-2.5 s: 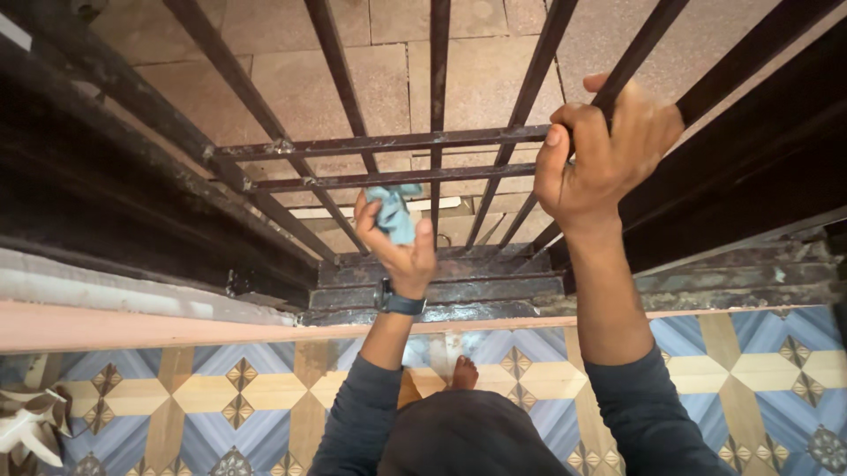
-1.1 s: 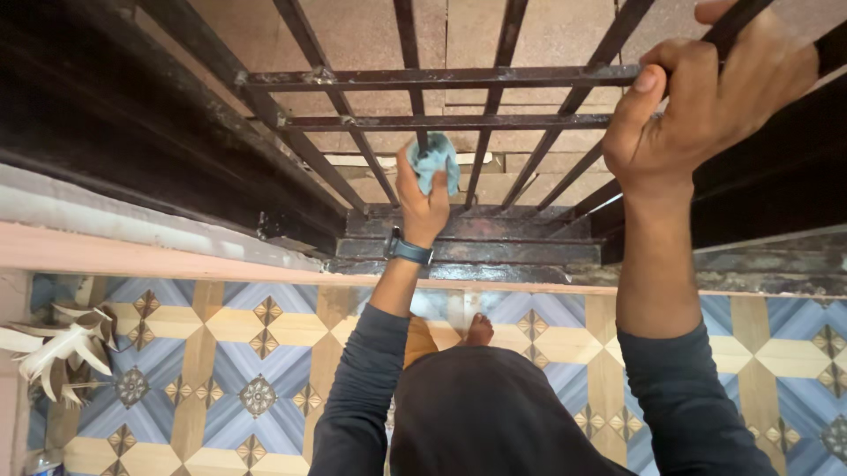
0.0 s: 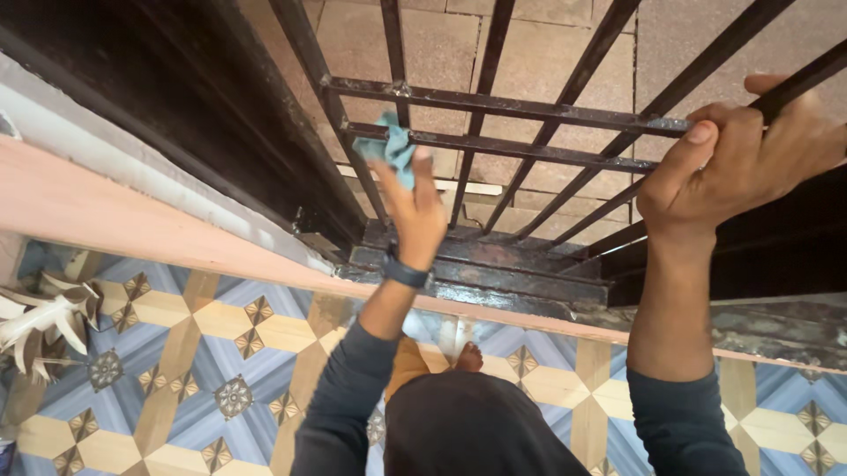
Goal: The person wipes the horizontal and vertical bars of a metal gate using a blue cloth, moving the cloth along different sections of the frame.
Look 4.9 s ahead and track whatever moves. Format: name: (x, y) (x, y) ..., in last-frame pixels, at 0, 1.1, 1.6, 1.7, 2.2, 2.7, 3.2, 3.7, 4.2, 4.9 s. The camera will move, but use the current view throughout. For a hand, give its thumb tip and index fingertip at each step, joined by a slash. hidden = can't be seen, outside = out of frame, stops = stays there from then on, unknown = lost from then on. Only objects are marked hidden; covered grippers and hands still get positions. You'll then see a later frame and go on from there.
blue cloth: (390, 148) (405, 208) (398, 177) (399, 178) (409, 206) (405, 185) (408, 187) (400, 169) (410, 202) (384, 162)
left hand: (425, 165)/(375, 146) (422, 207)/(410, 196) (417, 174)/(402, 155) (420, 171)/(393, 150) (426, 201)/(412, 190) (423, 182)/(408, 172) (423, 185)/(409, 170) (424, 169)/(409, 153) (418, 202)/(407, 184) (400, 165)/(392, 154)
right hand: (707, 125)/(703, 127) (685, 124)/(685, 120) (689, 127)/(696, 129) (686, 128)/(697, 130) (680, 125)/(696, 123) (436, 226)/(449, 172) (409, 358)/(414, 331) (737, 66)/(803, 48) (762, 136)/(720, 143) (766, 139)/(733, 143)

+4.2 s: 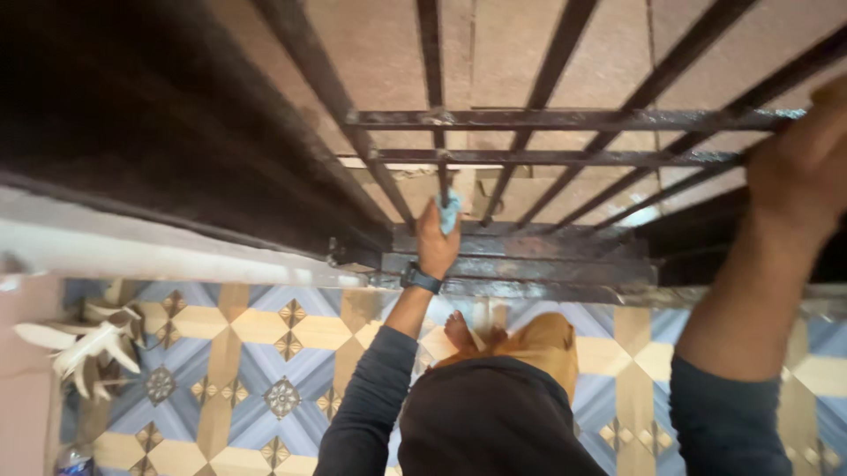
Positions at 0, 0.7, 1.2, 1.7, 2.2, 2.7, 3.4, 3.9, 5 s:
blue cloth: (449, 212) (425, 180) (456, 236) (472, 231) (467, 235) (476, 238) (508, 243) (501, 245) (491, 244)
left hand: (458, 210)/(443, 194) (443, 181)/(431, 169) (459, 244)/(445, 217) (479, 252)/(474, 218) (476, 262)/(467, 221) (488, 264)/(476, 226) (519, 274)/(519, 234) (512, 278)/(513, 232) (496, 276)/(508, 232)
right hand: outside/(799, 123) outside/(815, 122) outside/(825, 103) outside (825, 98)/(808, 90) (829, 101)/(829, 78) (835, 94)/(802, 114) (841, 107)/(817, 108) (840, 98)/(828, 101)

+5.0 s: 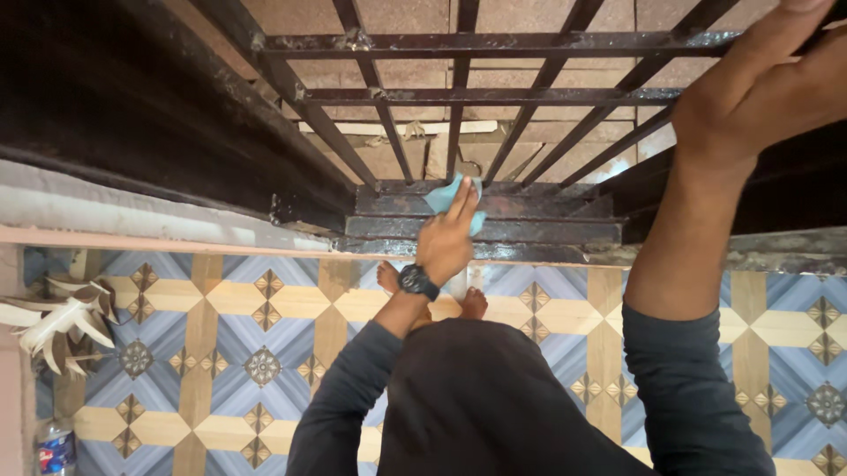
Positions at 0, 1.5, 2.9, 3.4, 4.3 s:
blue cloth: (454, 202) (414, 192) (395, 201) (392, 209) (398, 209)
left hand: (459, 236)/(471, 189) (422, 217)/(424, 160) (408, 221)/(388, 169) (404, 226)/(387, 176) (400, 220)/(391, 178)
right hand: (804, 4)/(793, 12) (793, 19)/(756, 33) outside outside (800, 13)/outside

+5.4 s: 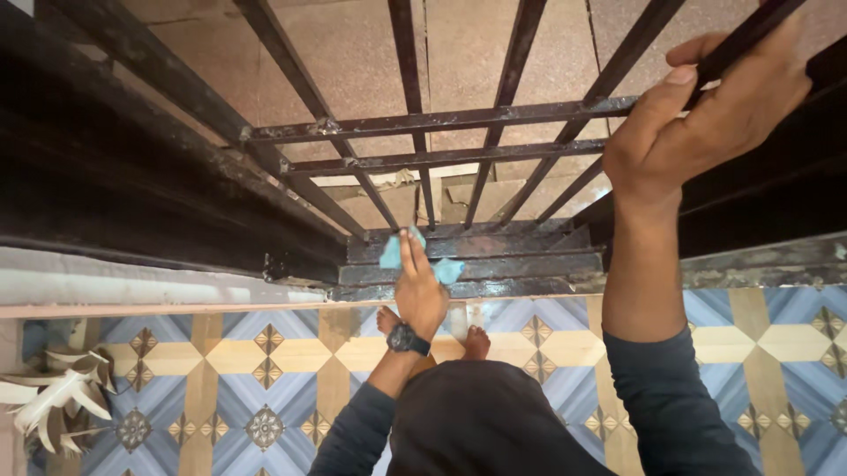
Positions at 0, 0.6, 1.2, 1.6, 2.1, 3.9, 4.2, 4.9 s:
blue cloth: (416, 255) (421, 248) (416, 251) (442, 265) (444, 241) (493, 252) (489, 244) (524, 247)
left hand: (432, 279)/(408, 233) (430, 266)/(410, 217) (434, 267)/(417, 220) (456, 289)/(443, 241) (450, 253)/(449, 208) (499, 278)/(501, 229) (492, 271)/(496, 223) (524, 273)/(528, 221)
right hand: (690, 73)/(799, 8) (686, 70)/outside (690, 63)/(800, 8) (691, 69)/outside (700, 57)/(769, 13) (690, 69)/(744, 31) (676, 63)/(720, 29) (679, 68)/(744, 24)

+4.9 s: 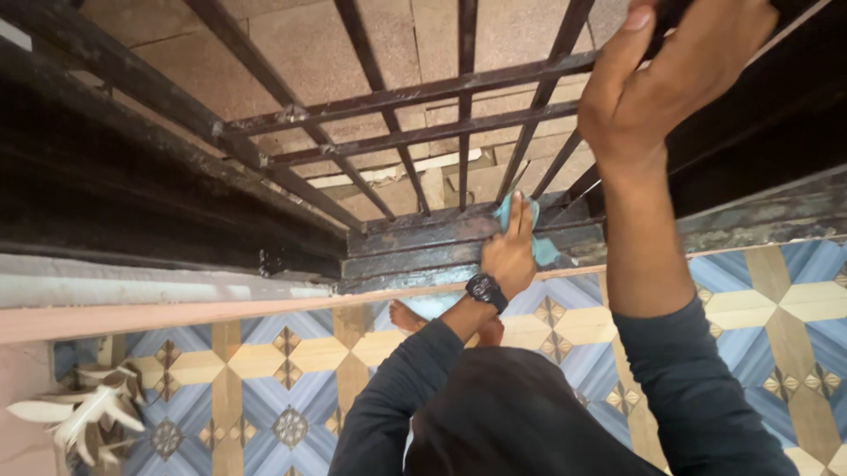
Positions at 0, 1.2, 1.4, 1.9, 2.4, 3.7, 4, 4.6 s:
blue cloth: (521, 225) (532, 244) (558, 226) (556, 221) (552, 224) (555, 195) (571, 173) (553, 203)
left hand: (523, 251)/(523, 199) (530, 278)/(535, 222) (551, 253)/(554, 198) (556, 245)/(553, 193) (541, 244)/(553, 200) (542, 204)/(552, 184) (571, 172)/(558, 121) (544, 203)/(545, 178)

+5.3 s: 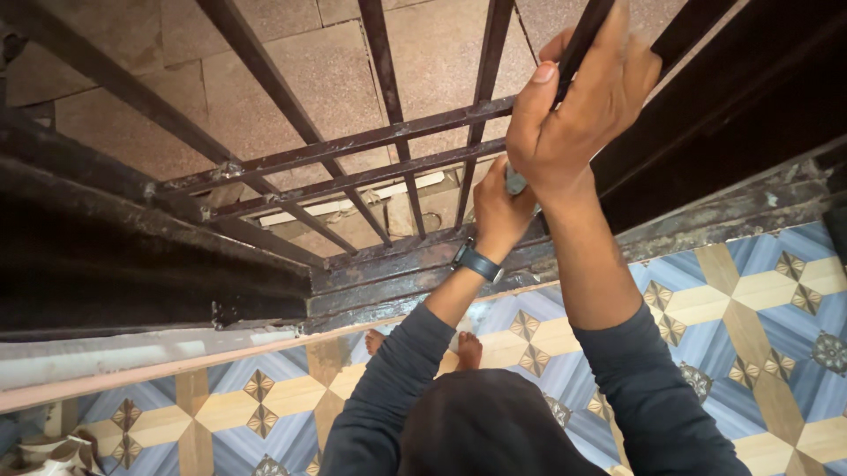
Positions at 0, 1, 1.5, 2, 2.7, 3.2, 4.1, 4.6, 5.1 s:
blue cloth: (515, 180) (521, 194) (491, 168) (476, 224) (481, 205) (495, 187) (498, 177) (482, 198) (487, 198)
left hand: (540, 176)/(523, 155) (512, 218)/(500, 177) (486, 190)/(470, 161) (469, 235)/(449, 208) (475, 209)/(454, 179) (497, 203)/(472, 166) (498, 181)/(481, 164) (465, 199)/(465, 174) (485, 197)/(475, 184)
right hand: (548, 62)/outside (552, 64)/outside (560, 73)/(579, 34) (560, 60)/outside (561, 56)/(611, 0) (559, 57)/outside (561, 56)/outside (559, 57)/outside (551, 61)/outside

